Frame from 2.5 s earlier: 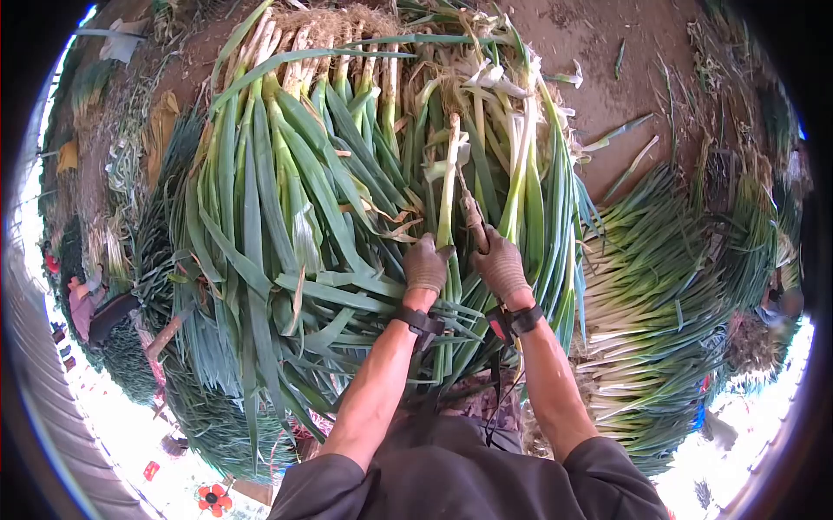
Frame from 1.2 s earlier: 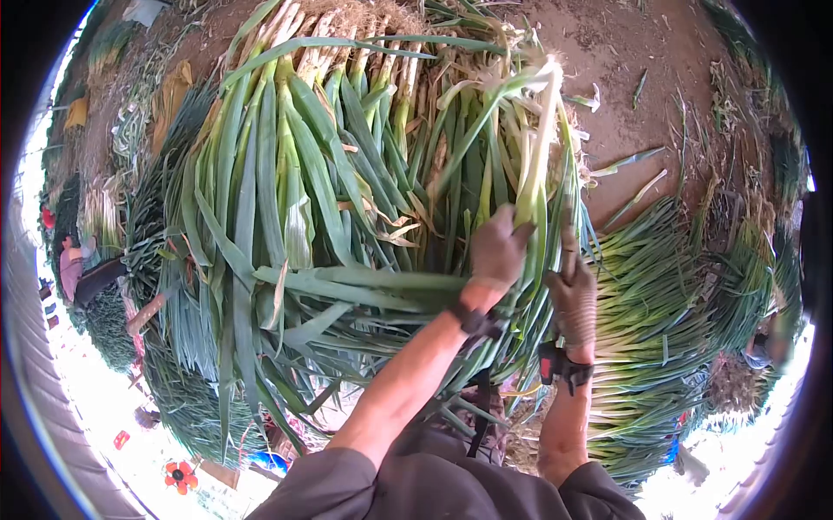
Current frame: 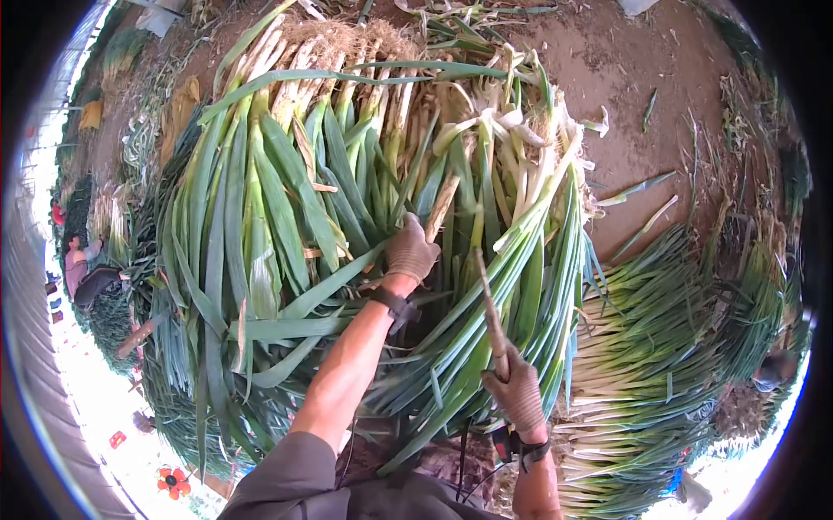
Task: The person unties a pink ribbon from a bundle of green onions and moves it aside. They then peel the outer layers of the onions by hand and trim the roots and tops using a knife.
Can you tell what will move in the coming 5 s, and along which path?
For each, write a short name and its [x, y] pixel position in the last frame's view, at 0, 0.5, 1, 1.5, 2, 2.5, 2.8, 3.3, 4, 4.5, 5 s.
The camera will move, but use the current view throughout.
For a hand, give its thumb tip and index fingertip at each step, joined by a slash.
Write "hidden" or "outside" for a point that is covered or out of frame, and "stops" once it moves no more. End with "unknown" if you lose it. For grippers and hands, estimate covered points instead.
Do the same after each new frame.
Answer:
knife with a long handle: [493, 322] [501, 265] [473, 331] [475, 315] [480, 241] [482, 185] [485, 185] [528, 274] [469, 292] [471, 302] [539, 327]
thick green onion with roots: [422, 239] [445, 210] [463, 257] [460, 259] [459, 257] [461, 257] [462, 257] [512, 293] stops
green onion with a dry leaf: hidden hidden hidden hidden hidden hidden hidden hidden [390, 177] [406, 211] [469, 274]
left hand: [430, 246]/[411, 223] [458, 238]/[427, 204] [460, 301]/[441, 291] [455, 312]/[441, 301] [452, 314]/[444, 293] [453, 315]/[442, 291] [452, 315]/[441, 291] [499, 381]/[491, 354] [404, 209]/[378, 191] [406, 239]/[392, 234] [455, 303]/[440, 304]
right hand: [487, 376]/[499, 339] [494, 323]/[507, 287] [474, 386]/[487, 353] [477, 365]/[489, 341] [485, 283]/[493, 265] [488, 219]/[495, 211] [490, 219]/[497, 207] [517, 328]/[529, 300] [475, 349]/[482, 314] [472, 364]/[483, 322] [514, 395]/[533, 353]

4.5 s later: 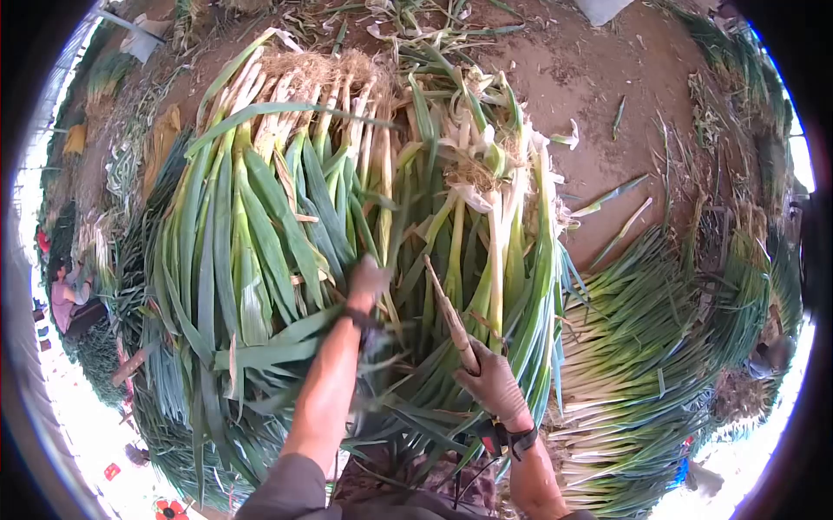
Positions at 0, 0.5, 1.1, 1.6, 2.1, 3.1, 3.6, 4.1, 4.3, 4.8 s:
knife with a long handle: [450, 318] [517, 335] [472, 378] [473, 360] [472, 329] [459, 232] [486, 354] [494, 277] [523, 263] [460, 292]
green onion with a dry leaf: [384, 237] [442, 301] [429, 330] [431, 321] [431, 317] [421, 308] [422, 311] [440, 322] [457, 310] [444, 286]
left hand: [386, 263]/[372, 259] [436, 320]/[422, 323] [453, 349]/[452, 331] [455, 352]/[448, 326] [452, 351]/[450, 325] [446, 350]/[446, 329] [456, 359]/[447, 326] [471, 381]/[458, 344] [484, 362]/[471, 325] [406, 289]/[378, 279]
right hand: [457, 376]/[464, 336] [499, 401]/[513, 360] [468, 426]/[481, 396] [477, 399]/[484, 380] [479, 367]/[485, 349] [465, 261]/[462, 241] [502, 403]/[503, 372] [498, 319]/[504, 297] [521, 309]/[528, 279] [466, 347]/[474, 315]

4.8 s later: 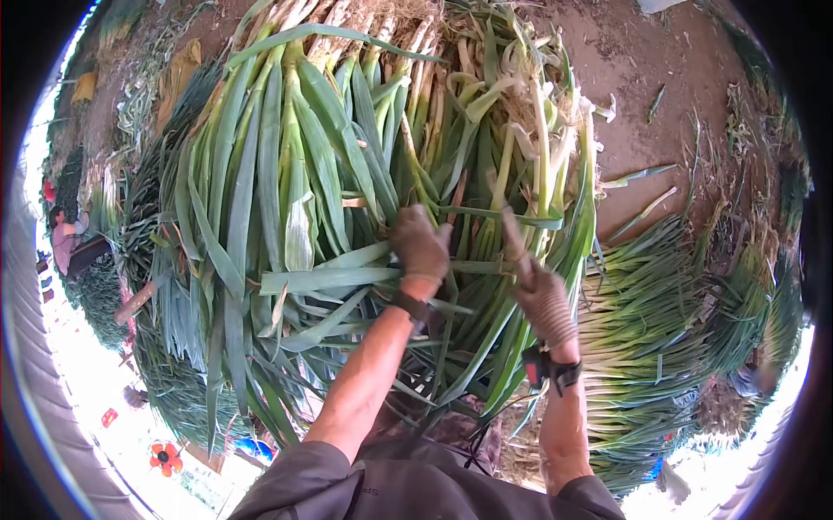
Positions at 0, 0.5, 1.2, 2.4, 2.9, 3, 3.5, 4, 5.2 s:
knife with a long handle: [512, 234] [500, 260] [491, 296] [471, 198] [470, 171] [477, 180] [487, 299] [503, 196] [495, 234]
thin green onion: [420, 188] [459, 219] [459, 229] [457, 228] [457, 225] [458, 225] [462, 238] [484, 232] hidden
left hand: [452, 226]/[425, 212] [452, 270]/[447, 247] [465, 255]/[461, 255] [456, 256]/[457, 259] [459, 255]/[456, 259] [459, 255]/[458, 258] [465, 265]/[461, 268] [493, 261]/[481, 256] [444, 200]/[440, 203]
right hand: [512, 290]/[521, 260] [499, 316]/[506, 285] [496, 345]/[503, 316] [479, 232]/[486, 220] [476, 202]/[483, 191] [482, 215]/[487, 202] [500, 344]/[505, 314] [511, 242]/[517, 219] [499, 294]/[503, 258]

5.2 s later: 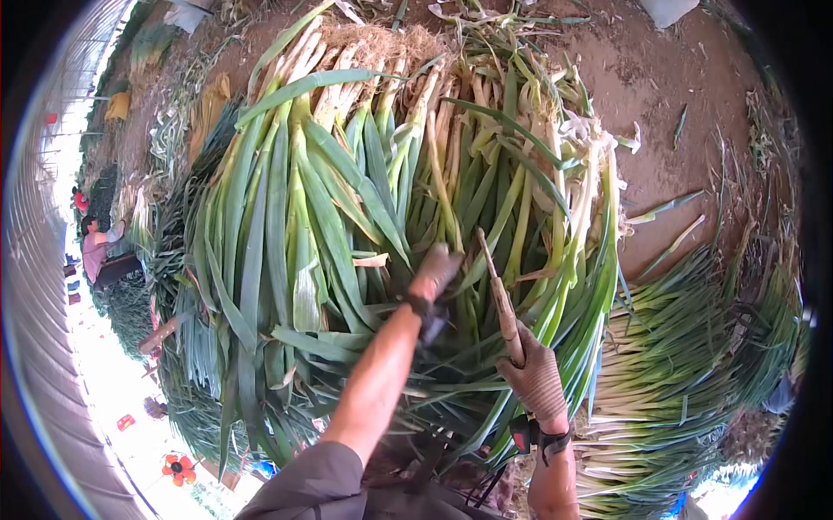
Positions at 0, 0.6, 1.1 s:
knife with a long handle: [501, 299] [489, 364] [476, 396]
thin green onion: [449, 221] [466, 290] [461, 311]
left hand: [460, 255]/[457, 256] [468, 346]/[457, 336] [468, 346]/[464, 342]
right hand: [502, 361]/[510, 323] [491, 424]/[504, 386] [483, 439]/[494, 413]

